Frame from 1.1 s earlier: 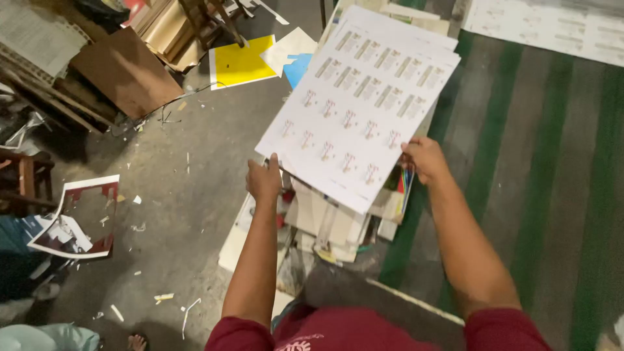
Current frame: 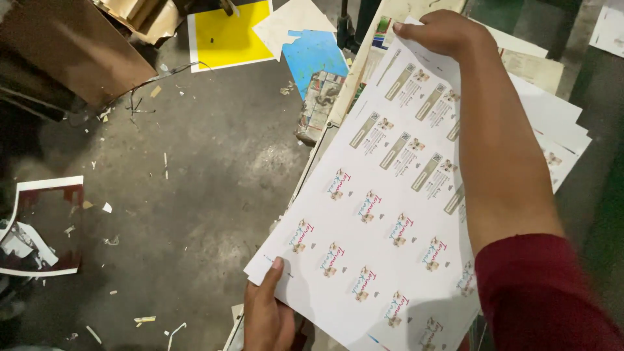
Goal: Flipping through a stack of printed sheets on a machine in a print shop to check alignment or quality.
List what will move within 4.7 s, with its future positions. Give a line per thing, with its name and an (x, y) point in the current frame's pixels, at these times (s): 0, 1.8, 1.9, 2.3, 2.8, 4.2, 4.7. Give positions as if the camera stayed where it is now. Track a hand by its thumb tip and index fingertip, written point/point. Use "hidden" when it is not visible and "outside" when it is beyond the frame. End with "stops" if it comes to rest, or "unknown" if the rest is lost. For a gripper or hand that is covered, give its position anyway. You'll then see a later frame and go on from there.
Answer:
stack of printed sheets: (409, 200) outside outside outside (493, 279) (435, 310) (347, 201)
left hand: (278, 261)/(280, 251) outside/(219, 334) outside/(221, 269) outside/(250, 313) (231, 291)/(252, 226) (245, 279)/(239, 241) (242, 281)/(256, 261)

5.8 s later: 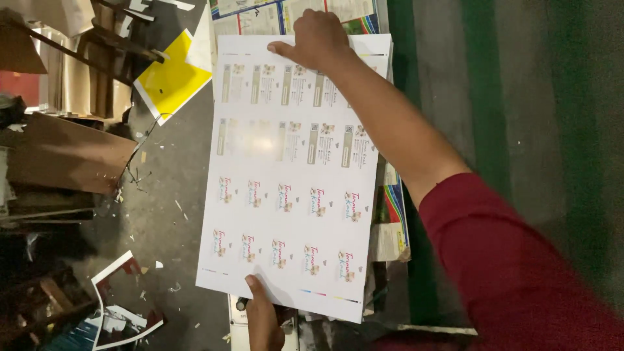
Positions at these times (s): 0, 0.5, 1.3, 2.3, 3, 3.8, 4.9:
stack of printed sheets: (293, 171) (315, 190) (277, 200) stops
printed sheet: hidden hidden (504, 289) outside outside stops
black control knob: (241, 304) (241, 304) (241, 304) (233, 314) (233, 307) (229, 311) (234, 318)
left hand: (249, 276)/(281, 285) (380, 251)/(349, 231) (391, 300)/(397, 279) (234, 295)/(226, 305) (233, 291)/(225, 299) (231, 290)/(220, 296) (371, 284)/(363, 265)
right hand: (273, 52)/(306, 39) (303, 74)/(320, 54) (477, 234)/(460, 224) (552, 31)/(541, 32) (545, 39)/(533, 45) (498, 227)/(485, 215) (441, 252)/(426, 237)

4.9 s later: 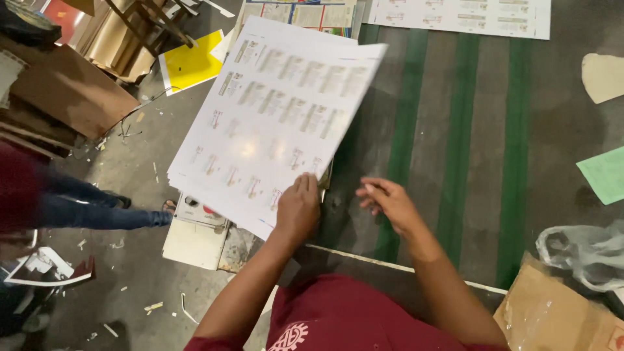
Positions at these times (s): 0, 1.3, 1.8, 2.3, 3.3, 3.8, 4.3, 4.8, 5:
printed sheet: (283, 132) (446, 36) hidden hidden outside hidden hidden hidden hidden
printed sheet: hidden hidden (442, 152) (437, 140) (461, 82) (457, 64) (453, 45) stops
printed sheet: hidden hidden hidden hidden (285, 133) (377, 190) (460, 187) (445, 162) (447, 149)
black control knob: (190, 201) (190, 201) (190, 201) (190, 201) (190, 201) (190, 201) (205, 191) (185, 204) (185, 204)
left hand: (312, 194)/(310, 178) (290, 187)/(289, 174) (427, 215)/(436, 206) (337, 188)/(294, 160) (281, 233)/(282, 213) (349, 269)/(350, 245) (222, 186)/(204, 187) (190, 197)/(185, 196) (195, 192)/(178, 192)
right hand: (371, 187)/(364, 182) (449, 80)/(440, 87) unknown

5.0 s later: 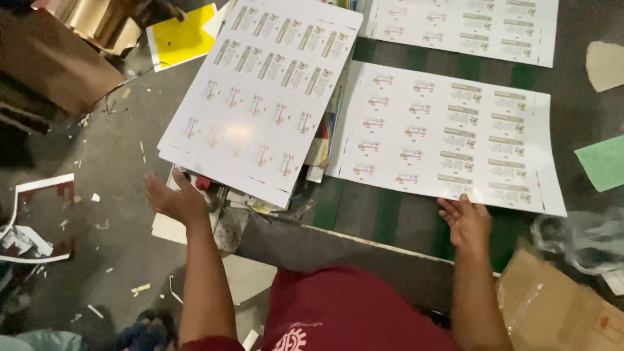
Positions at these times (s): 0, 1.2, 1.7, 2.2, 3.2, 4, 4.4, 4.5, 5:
printed sheet: (444, 135) hidden hidden hidden outside hidden hidden hidden hidden
printed sheet: hidden (313, 134) (368, 133) (410, 132) (462, 66) (464, 5) stops
printed sheet: hidden hidden hidden hidden (244, 75) (395, 112) (456, 146) (464, 139) (459, 86)
black control knob: (173, 181) (180, 171) stops
left hand: (183, 170)/(165, 169) (357, 175)/(354, 168) (346, 146)/(327, 121) (303, 137)/(302, 132) (262, 174)/(264, 161) (304, 220)/(315, 199) (301, 173)/(292, 153) (304, 163)/(279, 141) (277, 159)/(275, 159)

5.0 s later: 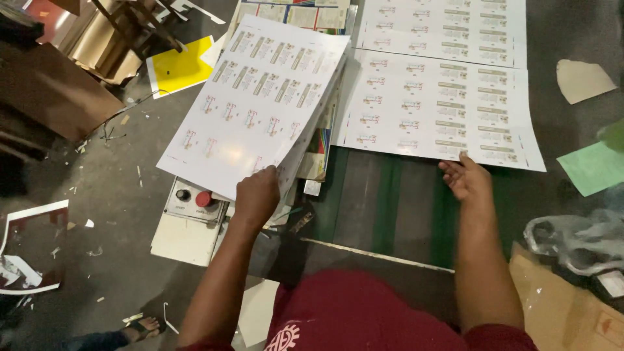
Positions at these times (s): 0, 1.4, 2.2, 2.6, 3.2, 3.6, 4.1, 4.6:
printed sheet: (437, 109) (416, 61) (416, 61) hidden hidden hidden hidden hidden
printed sheet: (255, 107) (433, 158) (425, 57) (425, 57) (425, 57) (425, 57) (425, 57) hidden
printed sheet: hidden (231, 119) (291, 158) (334, 204) (422, 181) (423, 151) (479, 135) (479, 135)
printed sheet: hidden hidden hidden hidden (226, 113) (238, 95) (305, 133) (373, 171)
left hand: (273, 181)/(271, 181) (264, 188)/(260, 187) (291, 239)/(302, 220) (317, 225)/(315, 209) (265, 190)/(258, 188) (244, 169)/(240, 175) (297, 240)/(299, 228) (247, 226)/(242, 209)
right hand: (461, 154)/(455, 154) (464, 210)/(463, 203) (403, 186)/(395, 174) (461, 209)/(457, 192) (477, 240)/(477, 233) (457, 207)/(451, 204) (397, 205)/(392, 193) (409, 201)/(404, 199)

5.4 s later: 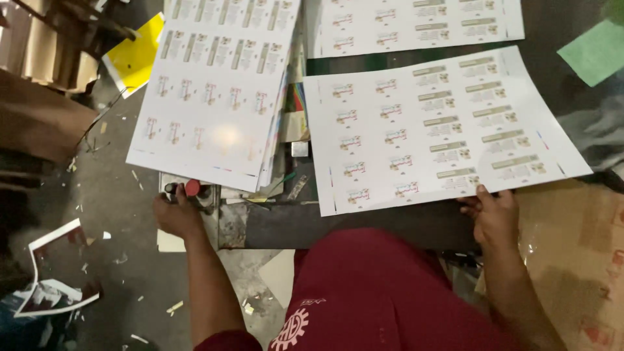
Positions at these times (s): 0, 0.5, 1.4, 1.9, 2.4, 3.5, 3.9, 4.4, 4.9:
printed sheet: (439, 132) (419, 111) (394, 8) (394, 8) (394, 8) (394, 8) (394, 8) hidden hidden
printed sheet: hidden hidden hidden (233, 97) (395, 103) outside stops
printed sheet: hidden hidden hidden hidden hidden (308, 81) (353, 100) (427, 92) (410, 51)
black control knob: (171, 190) (168, 190) (154, 191) stops
left hand: (178, 188)/(168, 196) (168, 189)/(156, 194) (273, 147)/(238, 130) (283, 179)/(281, 168) (293, 173)/(277, 153) (289, 186)/(289, 165) (312, 198)/(315, 175) (272, 158)/(240, 141) (246, 162)/(245, 165)
right hand: (478, 186)/(480, 177) (472, 166)/(473, 158) (430, 144)/(424, 140) (356, 142)/(348, 137) (440, 141)/(439, 134) (395, 113)/(386, 107) (416, 131)/(411, 128) (464, 141)/(463, 137) (447, 92)/(439, 94)

